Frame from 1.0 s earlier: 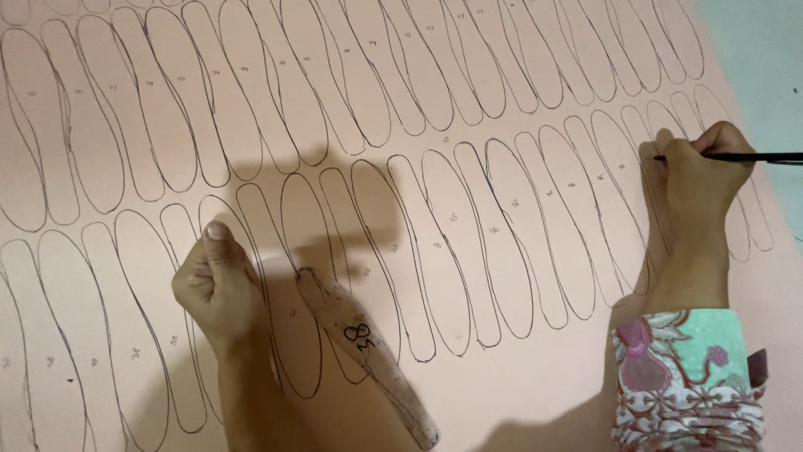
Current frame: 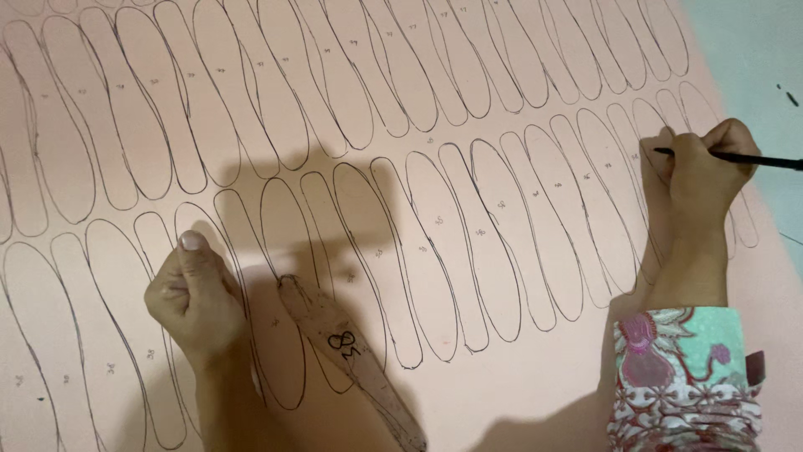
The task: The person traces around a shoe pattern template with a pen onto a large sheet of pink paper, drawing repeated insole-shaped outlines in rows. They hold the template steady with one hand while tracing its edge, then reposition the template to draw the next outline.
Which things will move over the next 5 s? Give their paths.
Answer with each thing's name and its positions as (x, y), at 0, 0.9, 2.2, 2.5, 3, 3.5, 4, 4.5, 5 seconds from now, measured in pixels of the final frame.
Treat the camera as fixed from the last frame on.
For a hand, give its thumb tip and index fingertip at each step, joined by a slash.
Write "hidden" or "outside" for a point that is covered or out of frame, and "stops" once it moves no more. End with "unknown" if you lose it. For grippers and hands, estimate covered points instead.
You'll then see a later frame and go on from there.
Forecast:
black pen: (738, 158) (742, 154) (752, 139) (753, 140) (759, 139) (762, 139) (761, 139) (702, 117) (325, 327)
left hand: (182, 234)/(213, 294) (180, 235)/(216, 293) (183, 236)/(212, 295) (181, 239)/(209, 297) (180, 237)/(206, 297) (179, 237)/(207, 298) (178, 237)/(206, 300) (231, 215)/(265, 256) (256, 194)/(286, 220)
right hand: (690, 147)/(699, 159) (698, 143)/(715, 156) (716, 132)/(736, 134) (714, 130)/(734, 131) (725, 123)/(745, 123) (730, 124)/(748, 126) (730, 124)/(750, 118) (695, 104)/(681, 102) (293, 263)/(292, 250)

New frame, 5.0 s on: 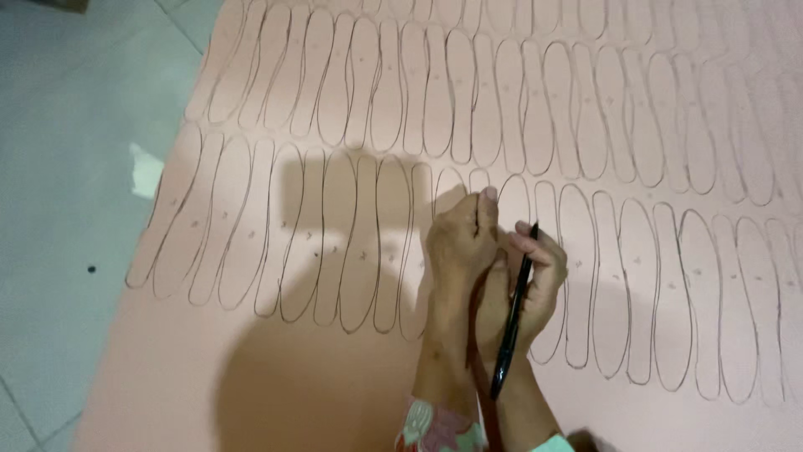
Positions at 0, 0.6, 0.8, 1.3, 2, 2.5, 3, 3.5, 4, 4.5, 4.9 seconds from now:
black pen: (514, 311) (504, 331) (507, 340) (515, 319) (514, 314) (505, 339) (502, 341) (497, 352) (496, 352) stops
left hand: (492, 190)/(490, 219) (487, 201)/(475, 226) (486, 211)/(480, 226) (497, 191)/(489, 232) (495, 190)/(490, 230) (490, 192)/(477, 227) (486, 191)/(474, 228) (480, 193)/(466, 230) (478, 194)/(465, 234) (478, 194)/(463, 234) (490, 204)/(472, 235)
right hand: (506, 252)/(517, 241) (482, 267)/(486, 259) (480, 277)/(478, 267) (495, 269)/(492, 262) (496, 265)/(494, 257) (491, 270)/(486, 267) (486, 272)/(480, 268) (483, 277)/(472, 272) (478, 282)/(467, 276) stops

